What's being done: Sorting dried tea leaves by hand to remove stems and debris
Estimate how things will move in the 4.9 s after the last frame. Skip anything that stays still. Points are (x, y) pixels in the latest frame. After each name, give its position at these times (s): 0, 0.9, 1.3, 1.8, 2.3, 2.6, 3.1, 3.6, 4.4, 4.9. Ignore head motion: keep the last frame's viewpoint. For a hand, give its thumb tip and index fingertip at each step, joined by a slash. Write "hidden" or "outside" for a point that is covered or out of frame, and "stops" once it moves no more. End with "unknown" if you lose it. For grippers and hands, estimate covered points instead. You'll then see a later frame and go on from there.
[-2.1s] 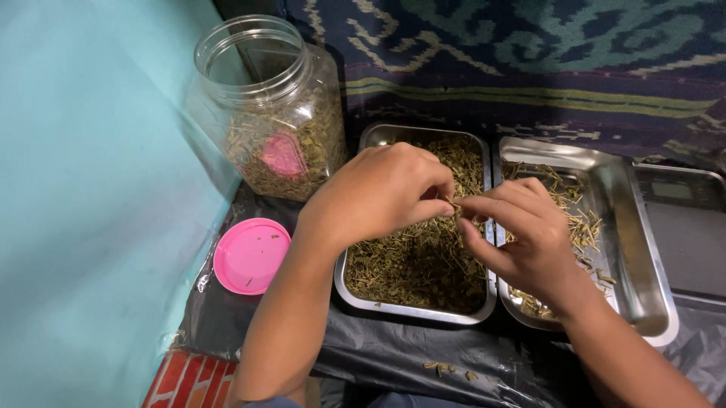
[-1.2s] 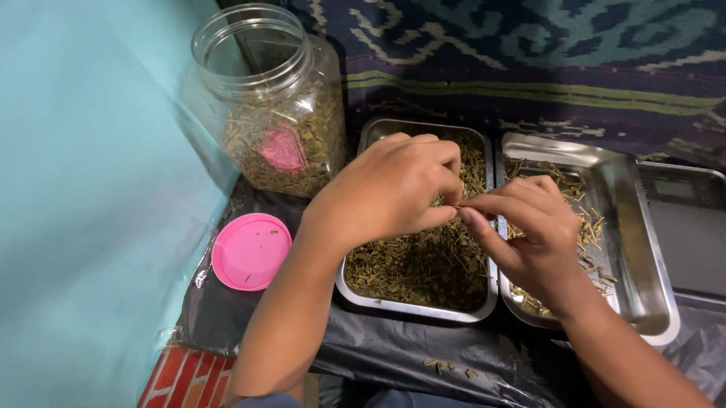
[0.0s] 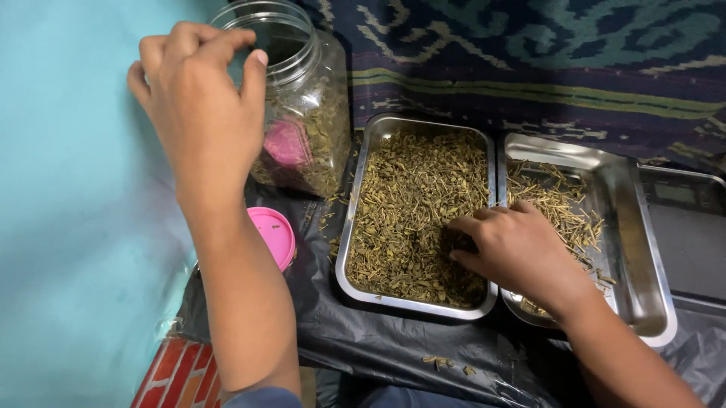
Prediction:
dried tea sprig with leaf: hidden (426, 232) (453, 214) (470, 200) (463, 194) (470, 202) (467, 209) (468, 209) hidden hidden
left hand: (255, 52)/(252, 41) (416, 203)/(419, 178) (452, 218)/(428, 206) (463, 216)/(451, 192) (456, 195)/(447, 185) (460, 203)/(456, 194) (461, 212)/(456, 204) (464, 205)/(451, 215) (461, 211)/(433, 229) (427, 200)/(432, 157)
right hand: (452, 257)/(448, 222) (441, 236)/(445, 225) (460, 213)/(462, 207) (477, 203)/(465, 196) (480, 201)/(465, 193) (472, 208)/(468, 198) (458, 225)/(463, 216) (464, 211)/(472, 209) (493, 213)/(497, 221) (617, 184)/(627, 177)

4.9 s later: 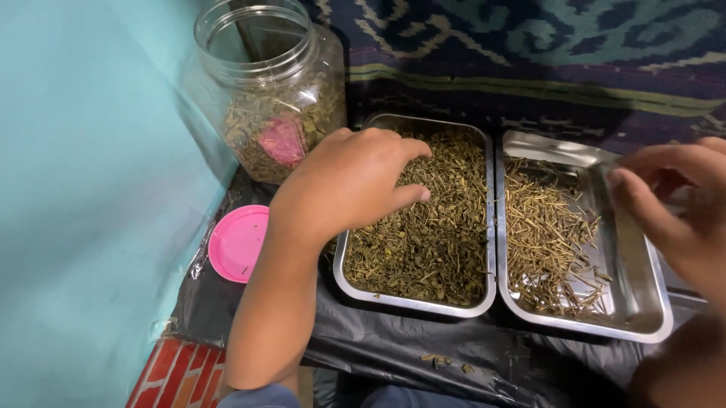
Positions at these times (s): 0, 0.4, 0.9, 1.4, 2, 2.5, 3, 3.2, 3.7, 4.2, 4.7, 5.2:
thin dried tea stem with leaf: hidden hidden hidden hidden hidden hidden hidden hidden hidden (481, 195) (485, 206) (503, 199)
left hand: (424, 195)/(429, 151) (423, 193)/(426, 145) (454, 223)/(452, 178) (510, 169)/(524, 103) (438, 188)/(439, 143) (430, 192)/(415, 170) (422, 198)/(405, 184) (413, 195)/(405, 190) (435, 189)/(433, 190) (471, 211)/(469, 200) (474, 216)/(472, 207) (470, 205)/(467, 197)
right hand: (613, 178)/(623, 172) (587, 211)/(599, 188) (523, 238)/(530, 206) (523, 236)/(531, 209) (524, 237)/(528, 205) (523, 231)/(525, 200) (521, 232)/(523, 197) (520, 232)/(520, 200) (513, 232)/(517, 197) (488, 226)/(493, 202) (493, 216)/(503, 213) (510, 211)/(516, 212)

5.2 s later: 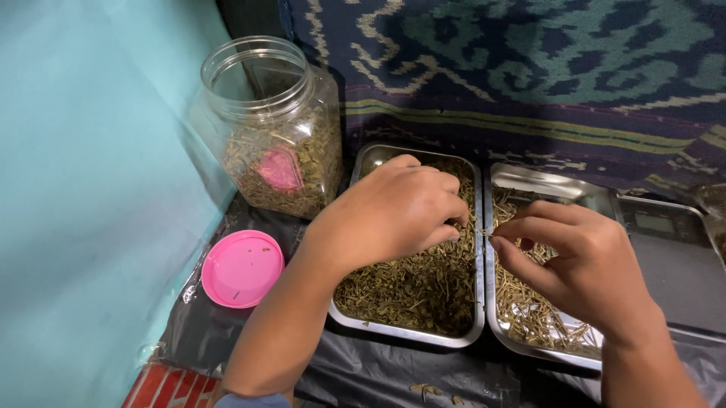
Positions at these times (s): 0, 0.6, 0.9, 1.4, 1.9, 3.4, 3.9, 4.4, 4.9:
left hand: (455, 237)/(452, 229) (461, 241)/(461, 228) (463, 243)/(468, 227) (467, 245)/(474, 223) (469, 244)/(464, 236) (397, 225)/(400, 226) (416, 196)/(416, 194) (357, 101)/(349, 100) (249, 67)/(254, 73)
right hand: (492, 244)/(497, 244) (490, 244)/(494, 242) (490, 245)/(494, 243) (486, 246)/(491, 243) (486, 250)/(492, 248) (508, 267)/(509, 230) (501, 274)/(502, 236) (486, 284)/(477, 241) (480, 290)/(470, 241)

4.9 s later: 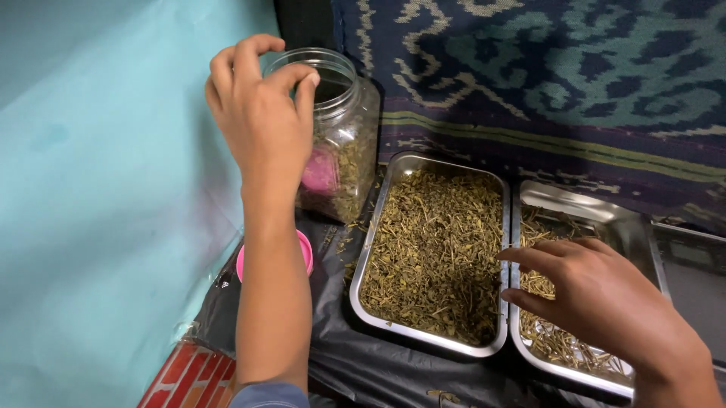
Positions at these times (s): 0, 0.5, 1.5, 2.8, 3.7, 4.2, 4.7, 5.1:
left hand: (308, 74)/(311, 80) (316, 85)/(316, 93) (443, 227)/(436, 223) (448, 240)/(439, 235) (450, 242)/(424, 233) (439, 222)/(430, 237) (450, 238)/(443, 227) (510, 181)/(493, 172)
right hand: (507, 301)/(499, 253) (516, 258)/(522, 259) (479, 281)/(486, 276) (471, 279)/(463, 258) (491, 272)/(494, 253) (492, 281)/(489, 253) (450, 267)/(456, 237) (452, 261)/(458, 253)

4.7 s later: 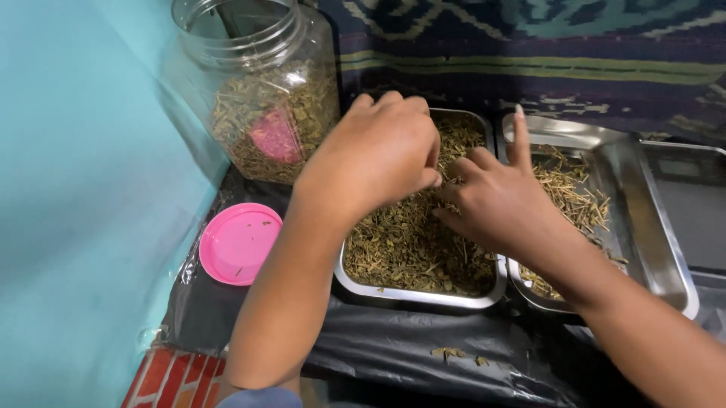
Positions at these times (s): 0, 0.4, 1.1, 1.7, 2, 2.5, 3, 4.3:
left hand: (435, 185)/(425, 175) (500, 101)/(479, 92) (477, 175)/(468, 158) (442, 175)/(421, 178) (447, 181)/(430, 175) (450, 191)/(442, 188) (445, 176)/(439, 190) (439, 175)/(441, 209)
right hand: (438, 219)/(441, 185) (439, 212)/(444, 203) (518, 219)/(523, 202) (526, 212)/(519, 164) (474, 250)/(466, 219) (476, 241)/(489, 240) (464, 252)/(464, 246) (532, 199)/(549, 185)

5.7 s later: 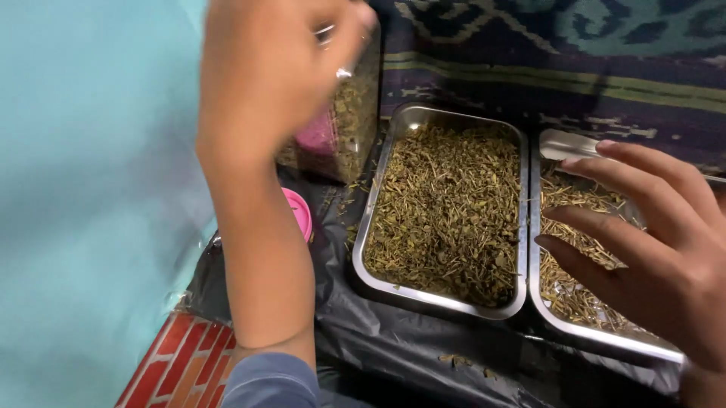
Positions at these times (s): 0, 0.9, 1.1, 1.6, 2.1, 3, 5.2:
left hand: (360, 11)/(321, 59) (468, 180)/(473, 183) (457, 209)/(465, 201) (444, 202)/(448, 212) (454, 212)/(454, 219) (480, 237)/(457, 234) unknown
right hand: (541, 235)/(555, 216) (498, 260)/(496, 213) (498, 262)/(500, 228) (464, 283)/(459, 249) (457, 276)/(454, 266) (490, 230)/(498, 225) (488, 291)/(477, 245)

